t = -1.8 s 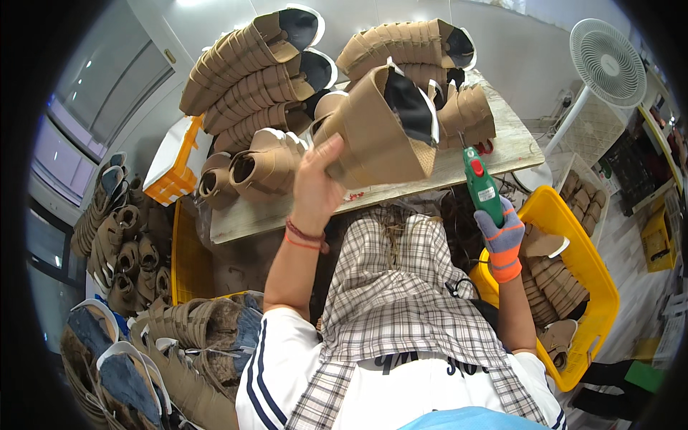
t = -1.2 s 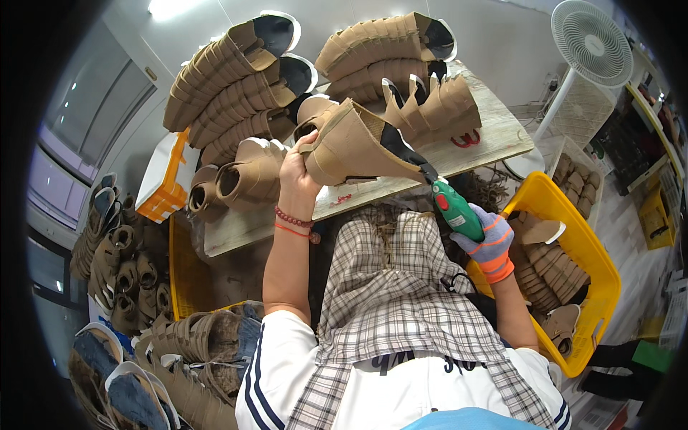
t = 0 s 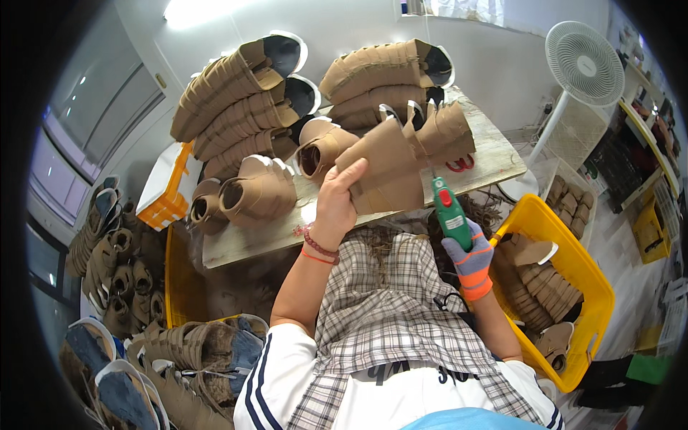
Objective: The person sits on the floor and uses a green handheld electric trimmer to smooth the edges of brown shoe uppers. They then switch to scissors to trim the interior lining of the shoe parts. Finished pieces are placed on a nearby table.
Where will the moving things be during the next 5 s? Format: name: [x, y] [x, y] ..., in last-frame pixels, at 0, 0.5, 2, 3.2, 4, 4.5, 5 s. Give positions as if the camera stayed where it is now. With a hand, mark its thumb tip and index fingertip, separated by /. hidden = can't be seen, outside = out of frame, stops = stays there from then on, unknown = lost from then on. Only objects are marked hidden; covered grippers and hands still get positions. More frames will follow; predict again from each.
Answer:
green electric trimmer: [450, 213] [463, 224] [467, 223] [442, 210] [471, 212] [450, 233] [443, 224]
brown shoe upper: [381, 170] [317, 141] [309, 150] stops
pair of nested brown shoe uppers: [421, 134] [421, 134] [398, 132] [378, 161] [375, 167] [372, 170] [387, 174]
left hand: [359, 161]/[369, 149] [315, 163]/[300, 146] [402, 166]/[401, 159] [387, 219]/[382, 208] [341, 167]/[352, 158] [321, 155]/[334, 151] [337, 160]/[350, 156]
right hand: [443, 241]/[459, 218] [455, 245]/[471, 231] [460, 241]/[471, 234] [436, 233]/[451, 217] [464, 232]/[478, 218] [446, 254]/[463, 233] [437, 246]/[457, 224]

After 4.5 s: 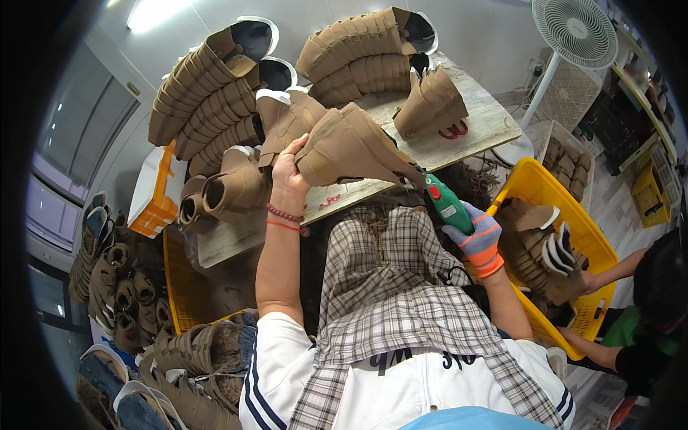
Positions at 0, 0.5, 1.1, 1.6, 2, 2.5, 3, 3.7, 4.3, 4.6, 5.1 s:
green electric trimmer: [447, 204] [439, 196] [434, 170] [437, 176] [415, 174] [425, 165] [429, 168] [445, 159] [425, 198] [423, 201] [415, 199]
pair of nested brown shoe uppers: [350, 148] [365, 152] [365, 139] [338, 110] [348, 128] [355, 120] [357, 123] [379, 127] [312, 140] [315, 143] [325, 149]
left hand: [302, 137]/[315, 131] [319, 140]/[332, 134] [342, 154]/[347, 140] [353, 146]/[352, 139] [345, 155]/[346, 144] [371, 180]/[367, 175] [374, 181]/[369, 176] [380, 197]/[380, 187] [264, 129]/[276, 121] [268, 135]/[284, 126] [281, 140]/[294, 131]
right hand: [445, 227]/[461, 203] [435, 219]/[455, 195] [432, 196]/[443, 180] [434, 195]/[445, 186] [412, 201]/[427, 180] [424, 194]/[430, 182] [428, 196]/[432, 186] [443, 182]/[446, 176] [427, 224]/[443, 194] [422, 228]/[438, 197] [413, 229]/[427, 194]

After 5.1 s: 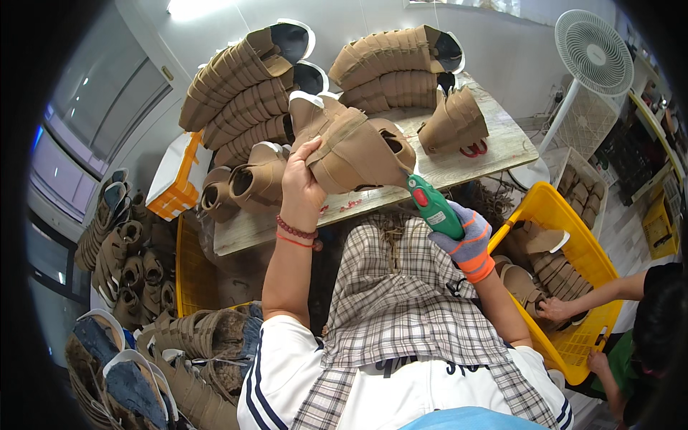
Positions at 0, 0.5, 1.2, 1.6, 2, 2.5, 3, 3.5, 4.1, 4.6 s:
green electric trimmer: [433, 206] [462, 196] [488, 203] [494, 197] [487, 184] [476, 182] [478, 189] [489, 178] [491, 213] [468, 221]
pair of nested brown shoe uppers: [354, 152] [368, 105] [396, 108] stops
brown shoe upper: [442, 126] [442, 126] [442, 126] [461, 118] [440, 109] [430, 113] [430, 119] [438, 119] [399, 143] [386, 148]
left hand: [314, 139]/[326, 132] [374, 149]/[371, 141] [437, 160]/[429, 152] [451, 147]/[448, 146] [432, 140]/[427, 129] [422, 163]/[418, 147] [422, 170]/[417, 155] [431, 197]/[426, 190] [345, 127]/[366, 121] [336, 130]/[353, 125]
right hand: [429, 234]/[445, 203] [453, 222]/[469, 199] [481, 220]/[490, 214] [487, 212]/[493, 209] [480, 200]/[490, 195] [466, 207]/[482, 193] [469, 212]/[484, 197] [483, 200]/[487, 196] [483, 234]/[501, 214] [463, 246]/[480, 219]

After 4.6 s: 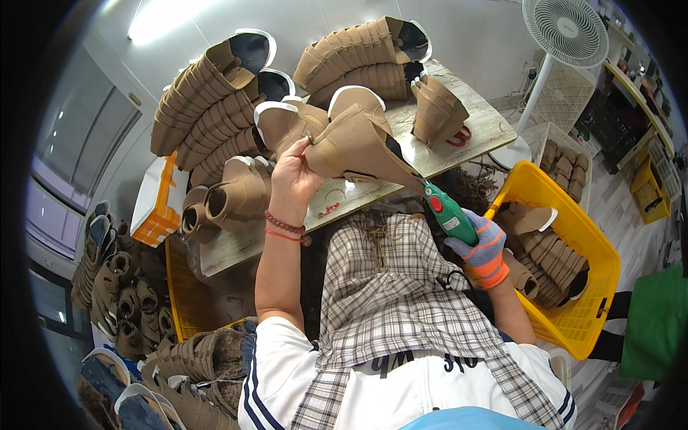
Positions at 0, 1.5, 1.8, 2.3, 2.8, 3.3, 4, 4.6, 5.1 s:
green electric trimmer: [448, 214] [484, 198] [488, 198] [489, 192] [501, 176] [485, 197] [497, 192] [488, 216] [474, 220]
brown shoe upper: [357, 148] [320, 105] stops
stack of nested brown shoe uppers: [436, 111] [436, 111] [436, 111] [447, 91] [442, 115] [427, 130] [436, 133] [391, 140] [383, 146]
left hand: [302, 138]/[319, 130] [382, 120]/[378, 103] [428, 150]/[421, 149] [442, 123]/[438, 115] [418, 161]/[416, 136] [406, 200]/[405, 189] [399, 216]/[408, 204] [322, 128]/[338, 119] [320, 127]/[334, 123]
right hand: [446, 240]/[461, 211] [478, 217]/[488, 209] [481, 214]/[490, 210] [485, 207]/[490, 205] [491, 196]/[507, 185] [474, 222]/[493, 203] [488, 219]/[496, 207] [479, 241]/[498, 217] [466, 243]/[487, 218]

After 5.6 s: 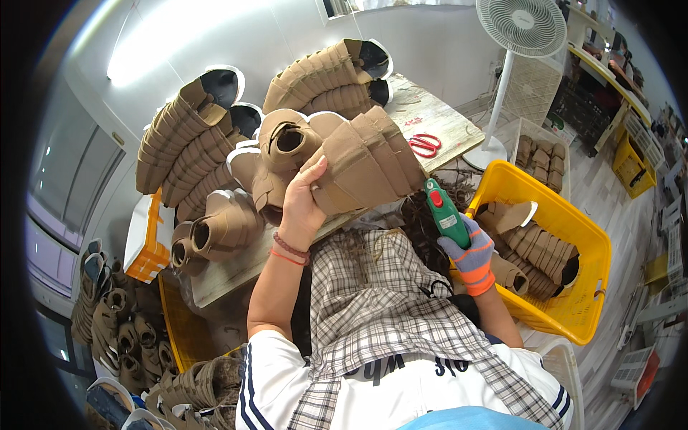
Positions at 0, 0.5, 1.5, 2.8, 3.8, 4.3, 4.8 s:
green electric trimmer: [445, 213] [464, 181] [430, 164] [440, 203] [440, 196] [451, 178] [438, 173]
stack of nested brown shoe uppers: [365, 163] [392, 113] [364, 118] [337, 137] [361, 132] [393, 98] [353, 87]
left hand: [323, 159]/[334, 144] [393, 131]/[381, 128] [366, 177]/[363, 169] [288, 119]/[300, 115] [321, 112]/[335, 108] [389, 101]/[385, 107] [354, 108]/[354, 100]
right hand: [440, 239]/[457, 215] [460, 197]/[461, 199] [425, 188]/[435, 178] [437, 228]/[452, 203] [432, 219]/[451, 194] [442, 200]/[452, 189] [433, 192]/[441, 186]

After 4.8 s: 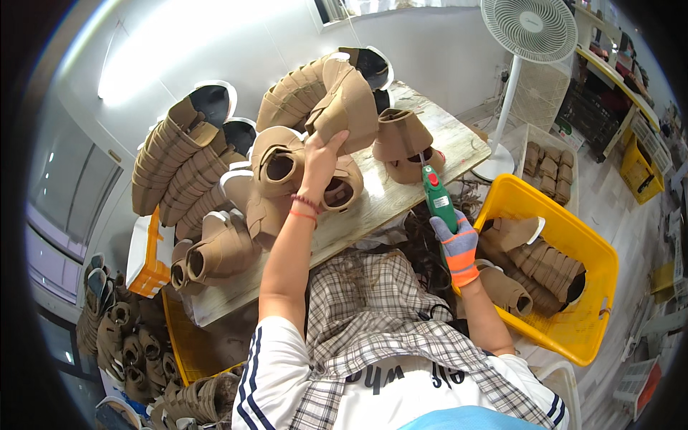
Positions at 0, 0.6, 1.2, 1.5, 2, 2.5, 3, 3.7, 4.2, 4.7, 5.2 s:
green electric trimmer: [439, 199] [413, 196] [436, 196] [424, 240] [423, 241] [421, 237] [424, 229] [462, 131] [443, 131] stops
red-handled scissors: hidden hidden hidden hidden hidden hidden hidden hidden hidden [429, 160] [444, 241]
stack of nested brown shoe uppers: [345, 107] [340, 144] [344, 173] [306, 191] [307, 185] [318, 183] [338, 178] [315, 282] [333, 306] [341, 305] [325, 329]
left hand: [346, 132]/[347, 122] [352, 200]/[348, 196] [337, 224]/[340, 217] [261, 163]/[277, 154] [264, 163]/[277, 153] [277, 160]/[290, 151] [301, 154]/[317, 146] [263, 302]/[277, 293] [286, 317]/[301, 320] [300, 310]/[314, 304] [248, 312]/[254, 301]
right hand: [433, 220]/[443, 212] [408, 226]/[417, 211] [428, 227]/[437, 211] [419, 265]/[436, 236] [418, 264]/[440, 235] [416, 262]/[436, 233] [414, 256]/[435, 224] [457, 141]/[469, 132] [420, 155]/[420, 154] [425, 161]/[435, 160] [431, 245]/[442, 245]

